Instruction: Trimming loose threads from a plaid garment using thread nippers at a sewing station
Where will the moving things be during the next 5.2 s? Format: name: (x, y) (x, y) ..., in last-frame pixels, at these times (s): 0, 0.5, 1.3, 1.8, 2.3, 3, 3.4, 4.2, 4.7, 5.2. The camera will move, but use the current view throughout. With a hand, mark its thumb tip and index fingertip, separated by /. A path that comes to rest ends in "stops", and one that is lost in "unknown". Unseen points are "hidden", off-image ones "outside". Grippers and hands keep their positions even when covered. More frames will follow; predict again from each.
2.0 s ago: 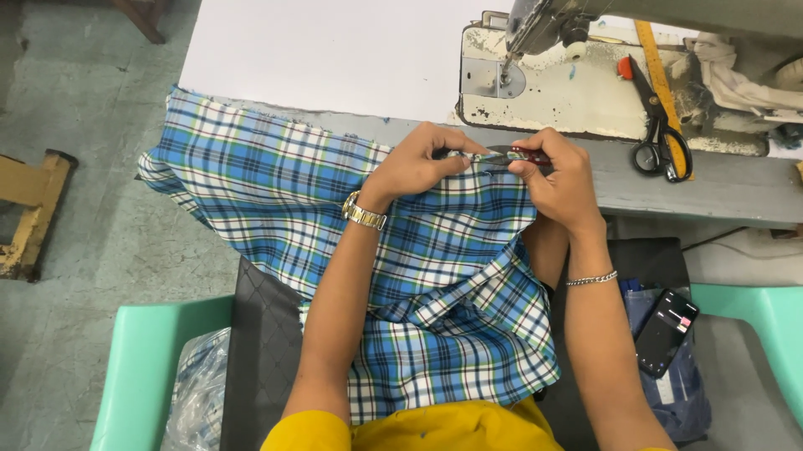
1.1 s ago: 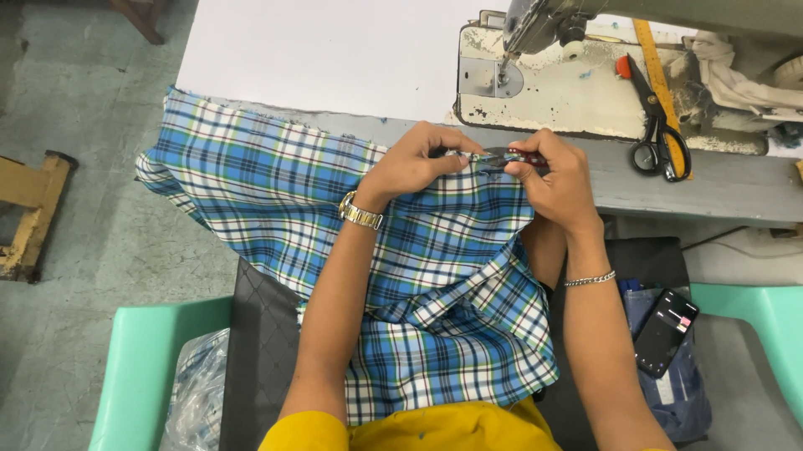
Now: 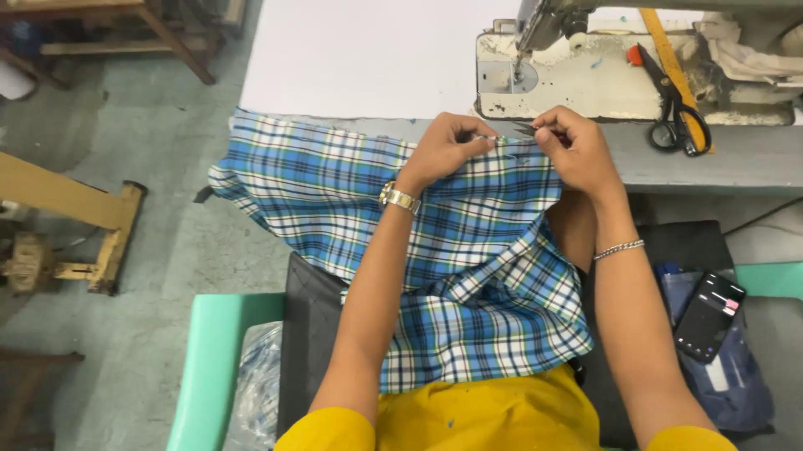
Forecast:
blue plaid garment: (445, 232) (448, 228) (447, 169) (425, 150) (422, 144) (425, 146) (424, 144) (424, 140) (424, 141) (423, 147)
red-handled thread nippers: (537, 130) (537, 130) (530, 80) (482, 71) (484, 70) (477, 75) stops
left hand: (492, 145)/(502, 141) (492, 133)/(491, 142) (501, 83)/(504, 83) (442, 63)/(443, 65) (449, 65)/(452, 69) (453, 65)/(458, 67) (449, 63)/(452, 66) (451, 66)/(456, 47) stops
right hand: (531, 127)/(533, 126) (521, 134)/(545, 149) (522, 83)/(522, 85) (479, 76)/(486, 74) (480, 80)/(485, 74) (471, 82)/(477, 74) (471, 78)/(473, 73) (473, 74)/(476, 73) (475, 67)/(477, 72) (472, 73)/(473, 75)

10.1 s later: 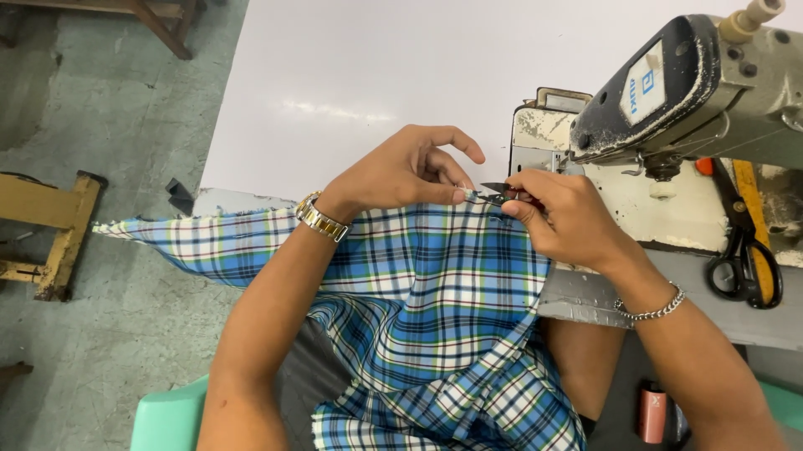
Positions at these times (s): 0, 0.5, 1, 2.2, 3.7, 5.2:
red-handled thread nippers: (507, 193) (502, 195) (497, 197) (492, 200) (509, 183) (519, 230)
left hand: (463, 201)/(487, 165) (467, 207)/(490, 168) (467, 214)/(489, 172) (468, 219)/(490, 172) (472, 211)/(491, 172) (475, 227)/(472, 206)
right hand: (504, 202)/(507, 198) (500, 204)/(499, 200) (495, 203)/(495, 203) (492, 206)/(493, 205) (501, 194)/(502, 190) (492, 228)/(513, 235)

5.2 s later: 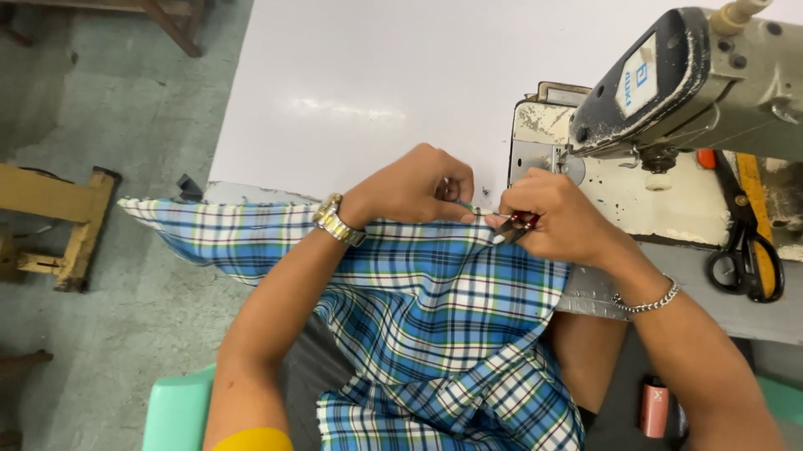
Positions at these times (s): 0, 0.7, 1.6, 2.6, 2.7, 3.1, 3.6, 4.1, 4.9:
blue plaid garment: (430, 311) (448, 295) (445, 295) stops
red-handled thread nippers: (517, 224) (543, 206) (530, 190) (526, 190) (527, 190) (527, 190) (523, 190) (539, 190) (524, 197)
left hand: (473, 221)/(470, 200) (520, 207)/(508, 201) (506, 201)/(519, 196) (495, 207)/(513, 193) (495, 207)/(514, 192) (494, 207)/(510, 194) (496, 207)/(507, 195) (495, 212)/(500, 204) (489, 210)/(505, 198)
right hand: (490, 223)/(510, 229) (548, 216)/(542, 208) (524, 201)/(540, 207) (521, 199)/(528, 202) (521, 199)/(526, 201) (521, 199)/(525, 203) (515, 198)/(519, 201) (507, 203)/(510, 193) (510, 209)/(509, 186)

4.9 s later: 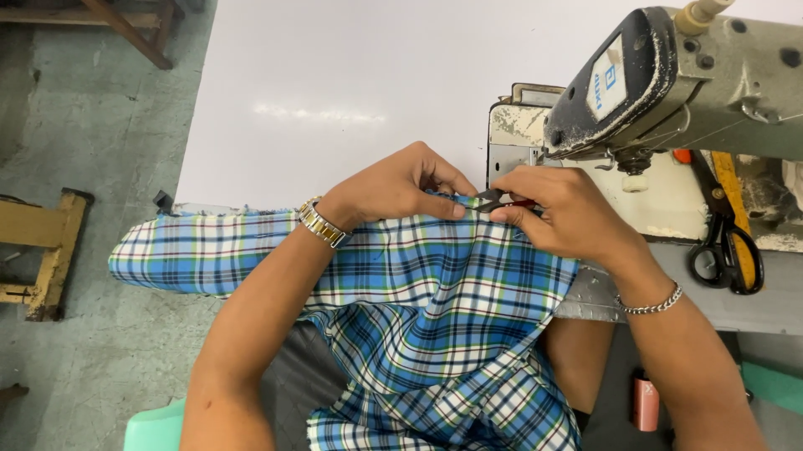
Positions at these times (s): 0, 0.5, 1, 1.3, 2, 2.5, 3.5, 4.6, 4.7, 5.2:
left hand: (467, 217)/(483, 204) (465, 217)/(484, 201) (464, 217)/(481, 201) (462, 215)/(474, 205) (460, 220)/(476, 209) (458, 220)/(480, 206) (458, 225)/(466, 216) (454, 226)/(459, 215) stops
right hand: (491, 214)/(487, 190) (482, 207)/(482, 194) (481, 208)/(480, 193) (480, 207)/(480, 196) (481, 208)/(482, 203) (479, 208)/(480, 201) (477, 210)/(483, 206) (474, 207)/(480, 208) stops

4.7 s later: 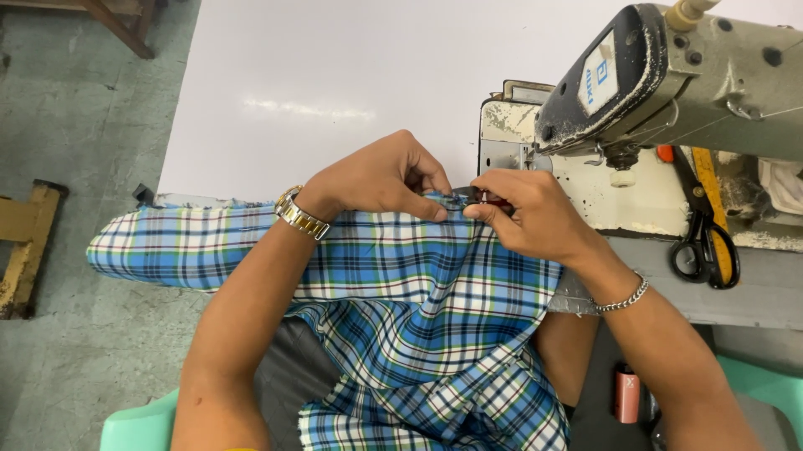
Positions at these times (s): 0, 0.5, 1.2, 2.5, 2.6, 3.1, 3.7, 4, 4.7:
red-handled thread nippers: (481, 197) (478, 196) (470, 199) (472, 202) (471, 202) (469, 205) (464, 204) (463, 204) (469, 199)
left hand: (444, 217)/(451, 209) (443, 219)/(449, 209) (440, 223)/(447, 210) (441, 224)/(458, 191) (440, 222)/(460, 189) (437, 221)/(462, 188) (434, 220)/(457, 187) (432, 220)/(455, 187) (434, 222)/(452, 176)
right hand: (465, 203)/(468, 200) (464, 203)/(466, 200) (461, 207)/(462, 199) (453, 212)/(460, 199) (453, 213)/(460, 202) (453, 214)/(462, 208) (450, 216)/(453, 205) stops

